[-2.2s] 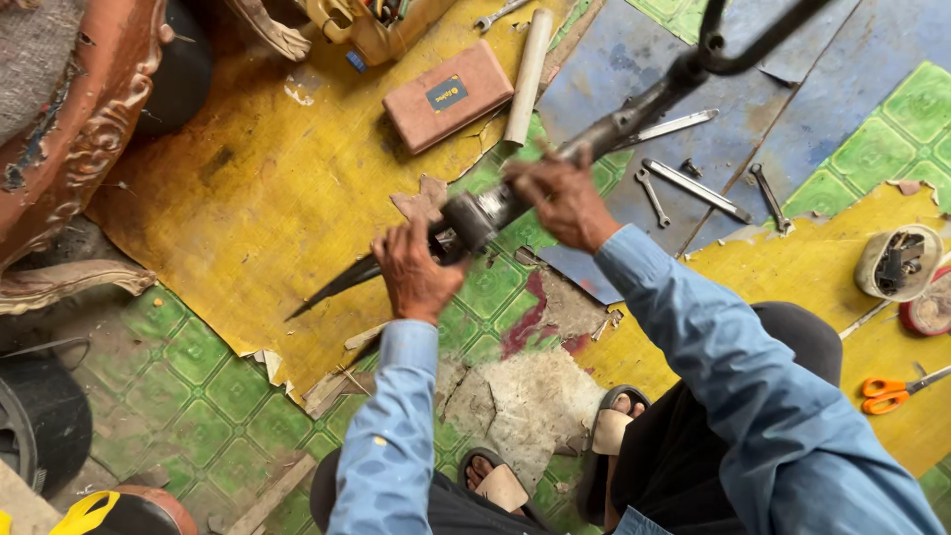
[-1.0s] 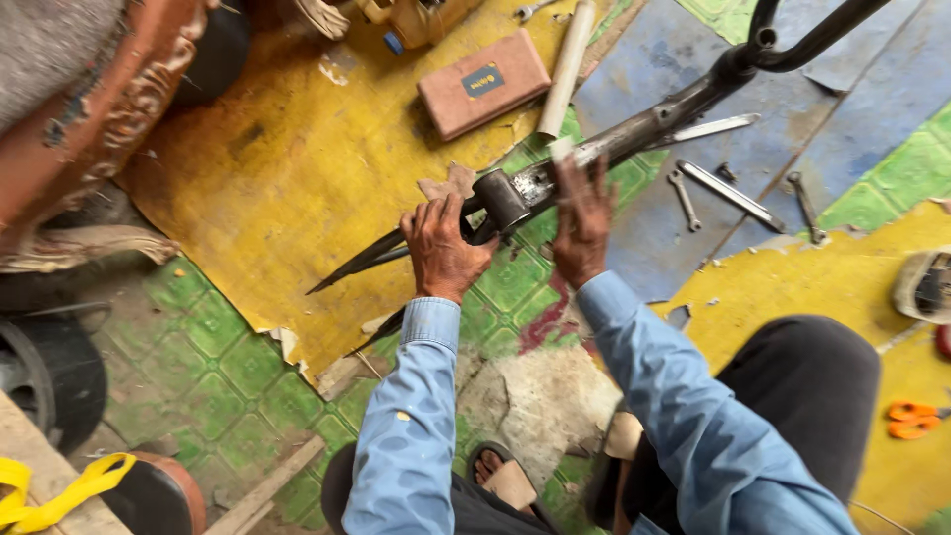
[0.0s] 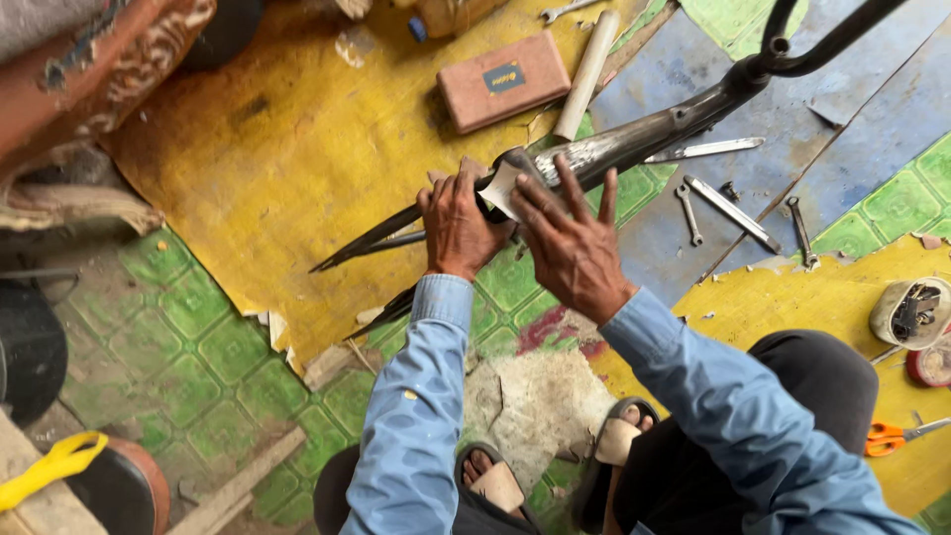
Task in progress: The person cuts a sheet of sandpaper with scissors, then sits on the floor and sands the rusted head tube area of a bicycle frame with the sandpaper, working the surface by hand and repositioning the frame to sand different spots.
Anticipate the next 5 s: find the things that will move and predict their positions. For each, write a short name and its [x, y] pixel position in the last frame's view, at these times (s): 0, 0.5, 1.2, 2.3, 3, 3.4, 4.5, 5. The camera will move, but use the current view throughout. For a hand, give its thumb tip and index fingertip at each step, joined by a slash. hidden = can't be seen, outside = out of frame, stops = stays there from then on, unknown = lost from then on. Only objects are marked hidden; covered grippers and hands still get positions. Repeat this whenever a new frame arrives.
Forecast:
black bicycle frame: [602, 152] [606, 151] [609, 153] [615, 149] [596, 160] [602, 163] [599, 175] [594, 172]
small piece of sandpaper: [501, 189] [484, 174] [506, 175] [497, 188] [551, 180] [626, 127] [593, 137] [591, 136]
left hand: [515, 212]/[476, 163] [518, 213]/[462, 153] [519, 213]/[464, 154] [517, 210]/[466, 155] [526, 219]/[473, 160] [530, 214]/[479, 161] [537, 234]/[491, 180] [529, 229]/[489, 173]
right hand: [513, 213]/[504, 183] [522, 221]/[504, 186] [524, 211]/[518, 180] [515, 211]/[507, 178] [580, 205]/[563, 184] [621, 162]/[616, 130] [589, 202]/[581, 125] [583, 187]/[577, 122]

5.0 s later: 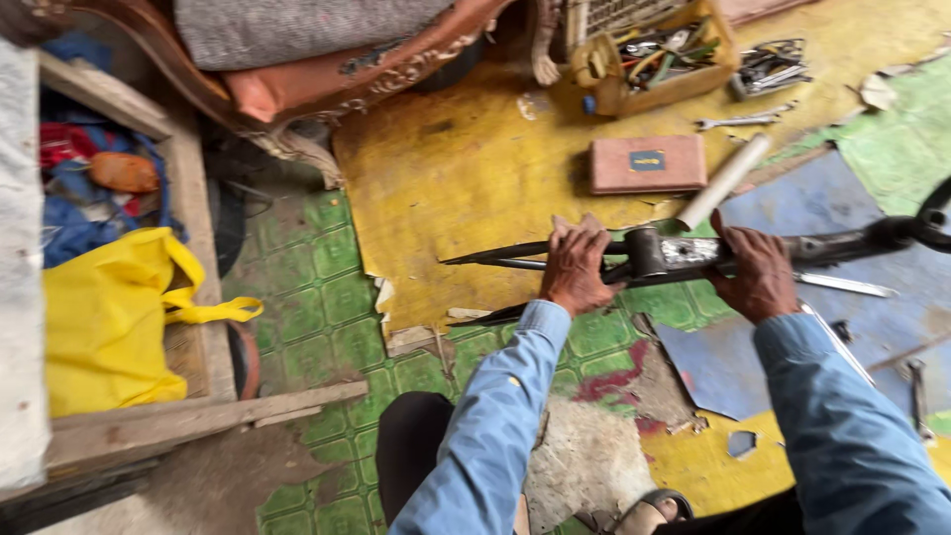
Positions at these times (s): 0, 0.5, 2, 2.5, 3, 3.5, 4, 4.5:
black bicycle frame: [710, 253] [667, 268] [623, 268] [622, 268] [604, 274] [619, 292] [758, 329] outside
small piece of sandpaper: [718, 224] hidden [684, 254] hidden hidden hidden hidden hidden
left hand: [634, 281]/[617, 223] [579, 280]/[579, 233] [529, 284]/[509, 239] [533, 284]/[520, 236] [528, 293]/[520, 243] [542, 318]/[533, 246] [562, 413]/[529, 263] unknown
right hand: [695, 266]/[709, 208] [660, 275]/[672, 243] [666, 274]/[674, 254] [669, 265]/[668, 241] [600, 278]/[603, 250] [612, 306]/[615, 265] [777, 368]/[768, 301] outside

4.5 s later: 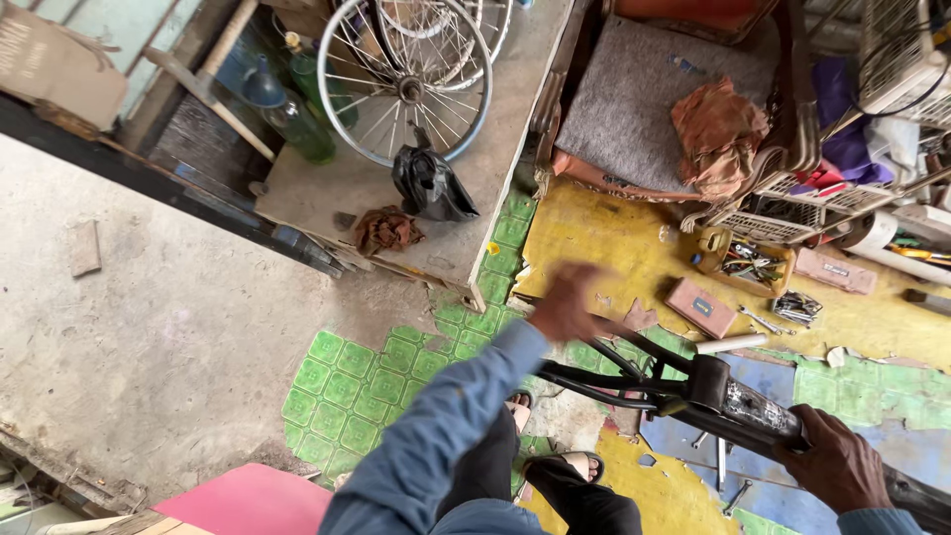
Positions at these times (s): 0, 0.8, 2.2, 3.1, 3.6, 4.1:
black bicycle frame: [776, 422] [683, 368] [584, 299] [467, 236] [414, 200] [410, 179]
black plastic bag: [431, 184] [445, 177] [274, 174] stops
left hand: [628, 331]/[620, 274] [451, 186]/[423, 137] [280, 180]/[246, 149] [290, 176]/[263, 158] [361, 253]/[339, 216] [369, 229]/[346, 200]
right hand: [778, 447]/[791, 415] [688, 387]/[694, 355] [593, 316]/[587, 283] [485, 240]/[470, 217] [440, 200]/[430, 191] [433, 179]/[414, 162]

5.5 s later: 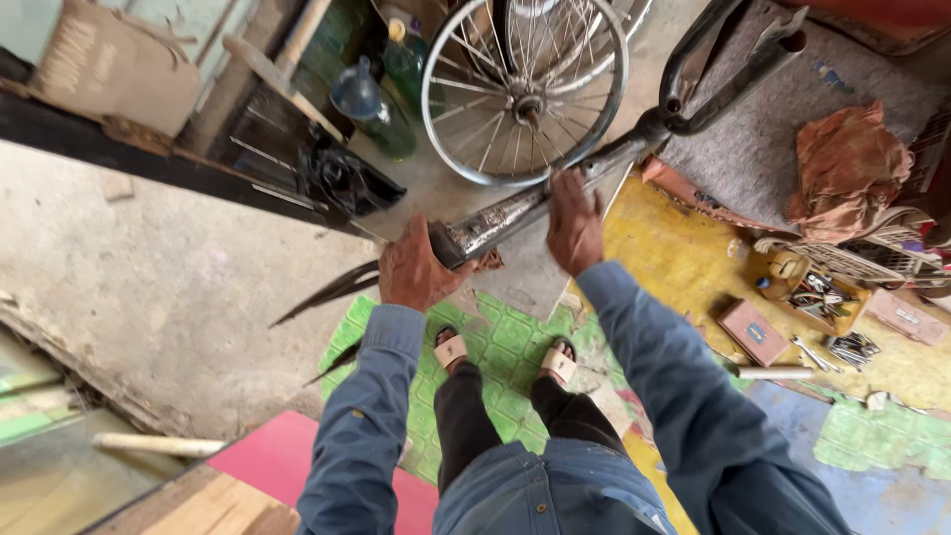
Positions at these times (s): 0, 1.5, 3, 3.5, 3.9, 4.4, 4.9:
black bicycle frame: [520, 208] [504, 198] [517, 235] [530, 224] [533, 235] stops
small piece of sandpaper: [559, 172] [519, 199] [511, 230] hidden hidden hidden hidden
left hand: [470, 263]/[426, 221] [451, 257]/[409, 200] [489, 303]/[452, 250] [492, 308]/[458, 252] [499, 317]/[466, 270] stops
right hand: [542, 211]/[537, 177] [522, 203]/[550, 176] [522, 260]/[501, 246] [530, 247]/[510, 233] [548, 240]/[525, 229] [573, 231]/[553, 215] [581, 215]/[566, 201]

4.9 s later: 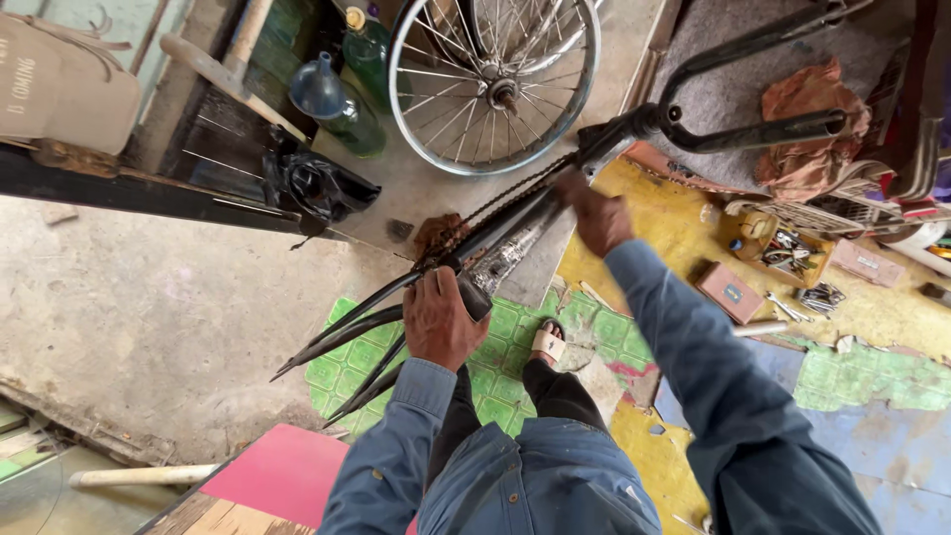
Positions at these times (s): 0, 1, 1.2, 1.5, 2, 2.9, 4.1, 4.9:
black bicycle frame: [523, 220] [520, 211] [516, 207] [512, 206] [509, 204] [507, 198] [501, 203] [500, 206]
small piece of sandpaper: hidden [560, 177] [563, 163] [559, 157] [557, 157] [577, 161] [566, 157] [586, 146]
left hand: [487, 311]/[449, 273] [466, 292]/[424, 254] [462, 287]/[420, 252] [458, 285]/[412, 247] [452, 283]/[409, 247] [445, 274]/[398, 238] [447, 274]/[405, 239] [447, 275]/[396, 233]
right hand: [562, 198]/[546, 185] [566, 187]/[560, 166] [565, 179]/[560, 157] [563, 175]/[557, 153] [560, 176]/[553, 155] [578, 182]/[573, 158] [555, 159]/[576, 142] [567, 165]/[580, 155]

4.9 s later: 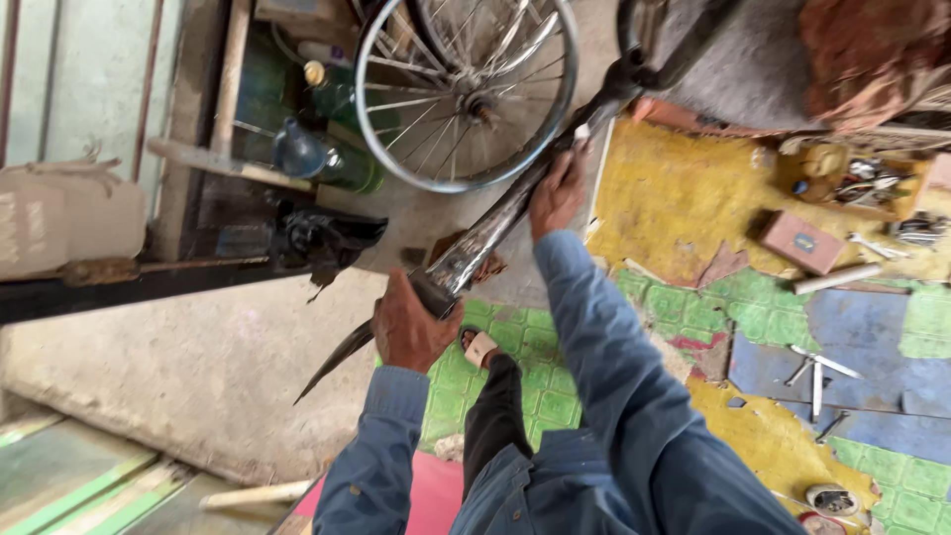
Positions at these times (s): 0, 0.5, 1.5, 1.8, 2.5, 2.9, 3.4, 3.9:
black bicycle frame: [498, 220] [503, 215] [505, 219] [507, 221] [522, 234] [523, 242] [526, 251] [529, 248]
small piece of sandpaper: [581, 135] [576, 153] [588, 134] [597, 120] [623, 133] [603, 169] hidden hidden
left hand: [457, 300]/[397, 270] [463, 303]/[409, 274] [468, 305]/[418, 278] [472, 310]/[421, 279] [497, 326]/[446, 297] [504, 331]/[460, 307] [506, 338]/[465, 315] [509, 342]/[467, 316]
right hand: [563, 161]/[578, 145] [564, 149]/[583, 134] [569, 147]/[587, 131] [581, 138]/[601, 120] [568, 175]/[570, 160] [553, 180]/[566, 148] [548, 163]/[567, 142] [552, 164]/[571, 143]

